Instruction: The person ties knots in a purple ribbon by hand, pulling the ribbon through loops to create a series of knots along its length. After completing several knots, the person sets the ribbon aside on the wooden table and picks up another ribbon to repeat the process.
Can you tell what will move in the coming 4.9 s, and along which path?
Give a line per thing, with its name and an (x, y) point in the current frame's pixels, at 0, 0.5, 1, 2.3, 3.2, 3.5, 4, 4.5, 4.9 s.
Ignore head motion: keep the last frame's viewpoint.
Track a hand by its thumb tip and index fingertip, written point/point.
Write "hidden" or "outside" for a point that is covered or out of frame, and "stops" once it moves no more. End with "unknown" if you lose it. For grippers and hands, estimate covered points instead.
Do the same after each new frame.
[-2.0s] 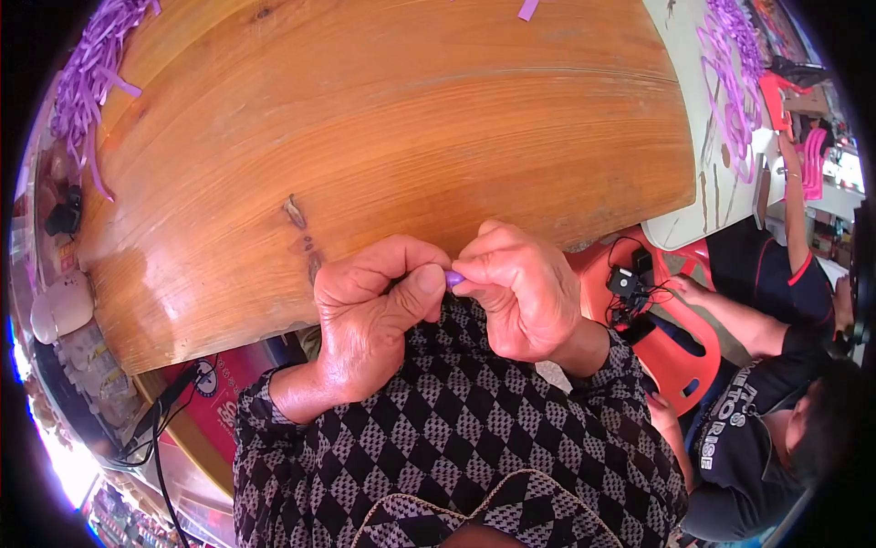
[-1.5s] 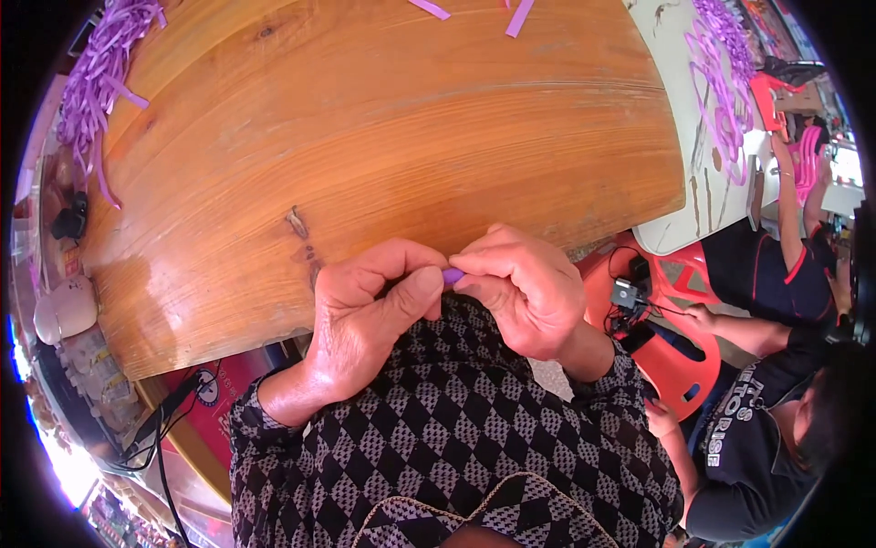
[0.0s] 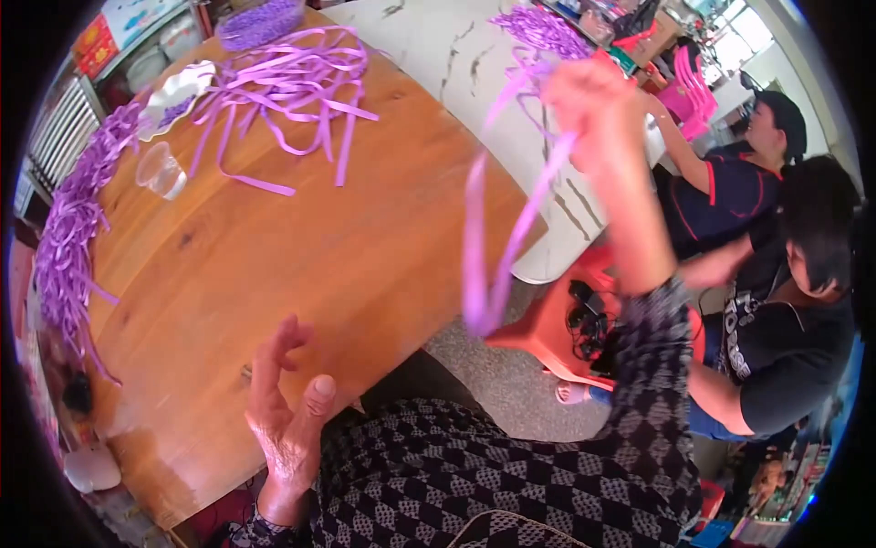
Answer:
purple ribbon with clasp: hidden hidden hidden (289, 306) (291, 308) (290, 316) (295, 321) stops
left hand: (331, 380)/(290, 325) (315, 375)/(290, 333) (311, 373)/(303, 339) (338, 386)/(327, 368) (298, 379)/(299, 370) (296, 378)/(306, 379) (292, 379)/(292, 377) (302, 395)/(305, 396) (303, 394)/(307, 390)
right hand: (555, 83)/(553, 68) (436, 112)/(417, 101) (358, 180)/(356, 184) (324, 355)/(327, 352) (311, 383)/(303, 351) (318, 389)/(308, 363) (328, 383)/(320, 380) (316, 390)/(304, 372) (314, 390)/(299, 367)

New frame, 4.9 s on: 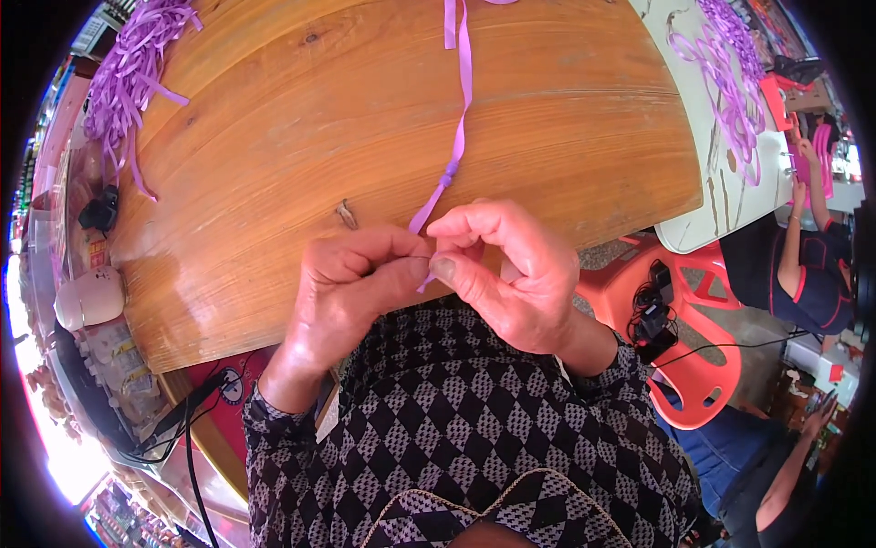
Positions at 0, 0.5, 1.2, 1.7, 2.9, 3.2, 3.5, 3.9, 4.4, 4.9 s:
purple ribbon with clasp: (452, 170) (448, 184) (454, 181) (463, 177) (385, 187) stops
left hand: (419, 262)/(422, 259) (421, 239)/(437, 266) (427, 226)/(443, 235) (433, 247)/(455, 237) (441, 259)/(439, 250) (453, 252)/(455, 243) (464, 265)/(469, 264) (447, 275)/(451, 272) (448, 287)/(448, 280) (470, 291)/(466, 251)
right hand: (439, 262)/(436, 226) (452, 247)/(457, 231) (466, 266)/(466, 248) (465, 240)/(471, 237) (483, 252)/(493, 248) (481, 276)/(499, 217) (471, 288)/(474, 241) (488, 276)/(497, 253) (490, 287)/(496, 266) (477, 287)/(486, 265)

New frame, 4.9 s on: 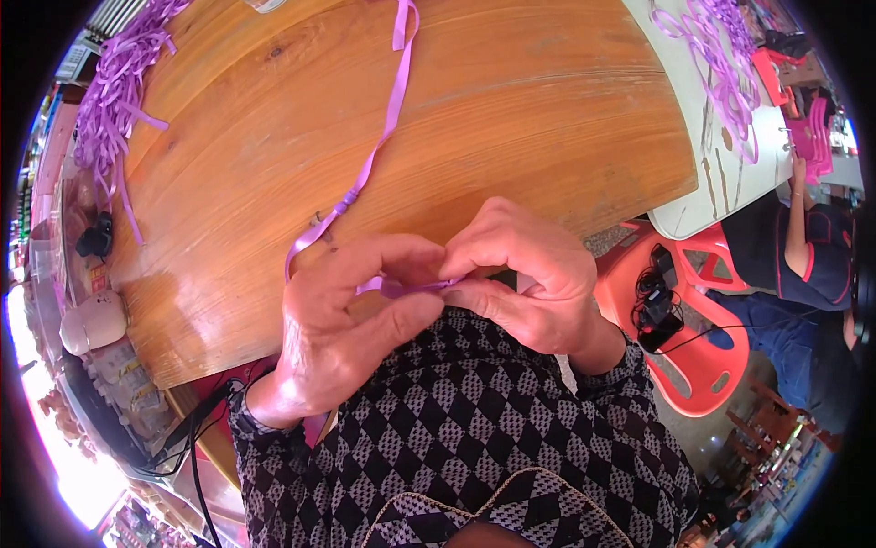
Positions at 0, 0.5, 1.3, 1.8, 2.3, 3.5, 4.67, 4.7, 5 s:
purple ribbon with clasp: (349, 199) (347, 199) (348, 200) (346, 200) (348, 201) (340, 198) (256, 217) (252, 219) (227, 214)
left hand: (437, 301)/(430, 259) (429, 287)/(423, 271) (433, 265)/(426, 267) (432, 285)/(434, 283) (422, 298)/(420, 294) (369, 305)/(361, 309) (109, 239)/(88, 230) (122, 226)/(89, 214) (422, 265)/(419, 208)
right hand: (447, 294)/(453, 272) (457, 274)/(460, 259) (441, 296)/(444, 248) (445, 286)/(455, 267) (455, 303)/(464, 281) (405, 298)/(409, 305) (486, 157)/(493, 150) (486, 159)/(493, 153) (458, 225)/(460, 209)

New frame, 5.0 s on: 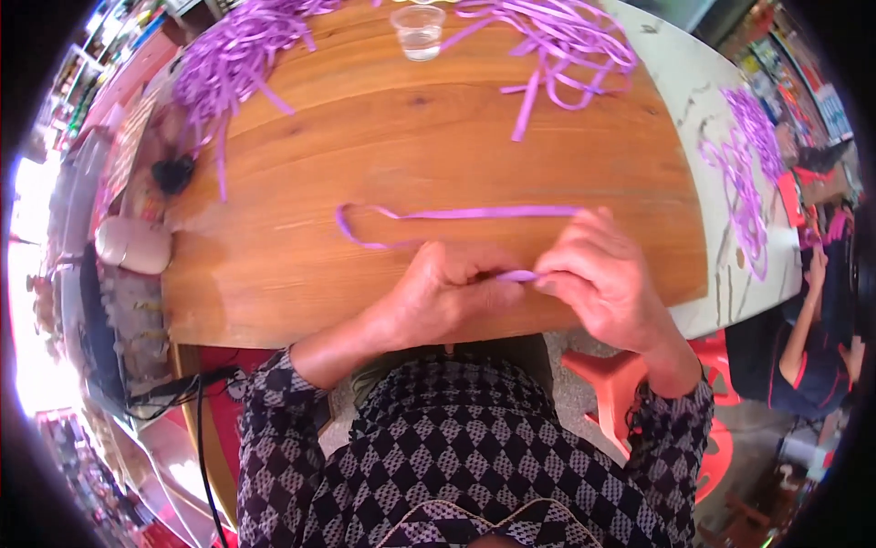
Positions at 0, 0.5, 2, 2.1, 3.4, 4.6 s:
purple ribbon with clasp: (370, 210) (377, 193) (421, 219) (420, 220) (422, 227) (413, 220)
left hand: (513, 303)/(521, 263) (479, 259)/(485, 283) (497, 309)/(495, 289) (496, 309)/(494, 289) (504, 314)/(507, 300) (501, 320)/(503, 308)
right hand: (545, 282)/(553, 270) (527, 247)/(529, 216) (517, 294)/(515, 279) (516, 293)/(513, 279) (512, 318)/(520, 314) (536, 327)/(540, 318)

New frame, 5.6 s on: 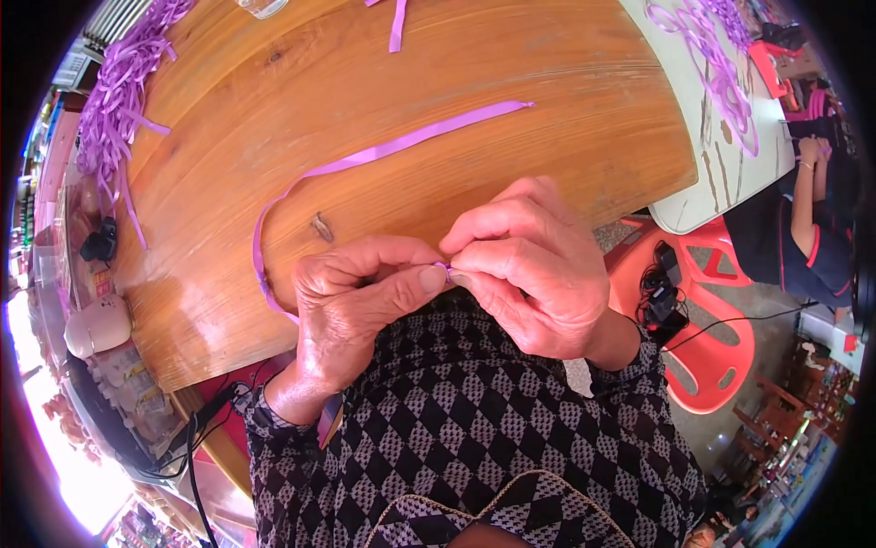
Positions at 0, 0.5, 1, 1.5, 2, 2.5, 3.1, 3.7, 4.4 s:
left hand: (434, 272)/(435, 259) (434, 273)/(435, 261) (424, 297)/(415, 289) (443, 270)/(438, 270) (447, 265)/(438, 266) (441, 271)/(441, 266) (448, 262)/(445, 260) (434, 308)/(423, 306) (446, 328)/(439, 324)
right hand: (467, 268)/(469, 257) (454, 297)/(441, 245) (465, 282)/(474, 273) (463, 280)/(463, 262) (474, 265)/(472, 253) (483, 262)/(486, 260) (460, 284)/(463, 239) (466, 308)/(474, 297) (465, 337)/(483, 317)

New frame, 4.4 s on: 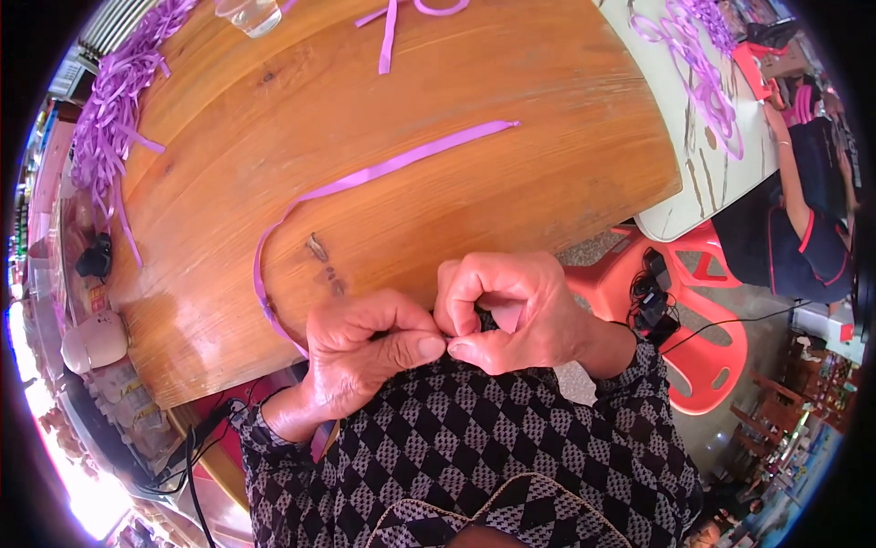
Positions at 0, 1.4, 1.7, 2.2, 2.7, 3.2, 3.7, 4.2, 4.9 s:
purple ribbon with clasp: (276, 225) (284, 271) (380, 290) (397, 304) (387, 187) (349, 176) (391, 251) (382, 238) (341, 229)
left hand: (439, 343)/(432, 340) (279, 299)/(275, 278) (368, 298)/(375, 275) (368, 307)/(366, 306) (134, 284)/(146, 296) (112, 292)/(121, 297) (284, 259)/(280, 210) (376, 271)/(379, 237) (364, 271)/(377, 243)
right hand: (457, 351)/(474, 332) (609, 163)/(609, 147) (418, 284)/(393, 237) (401, 305)/(406, 295) (693, 147)/(690, 138) (717, 128)/(707, 121) (497, 190)/(486, 145) (420, 250)/(402, 202) (430, 251)/(433, 245)

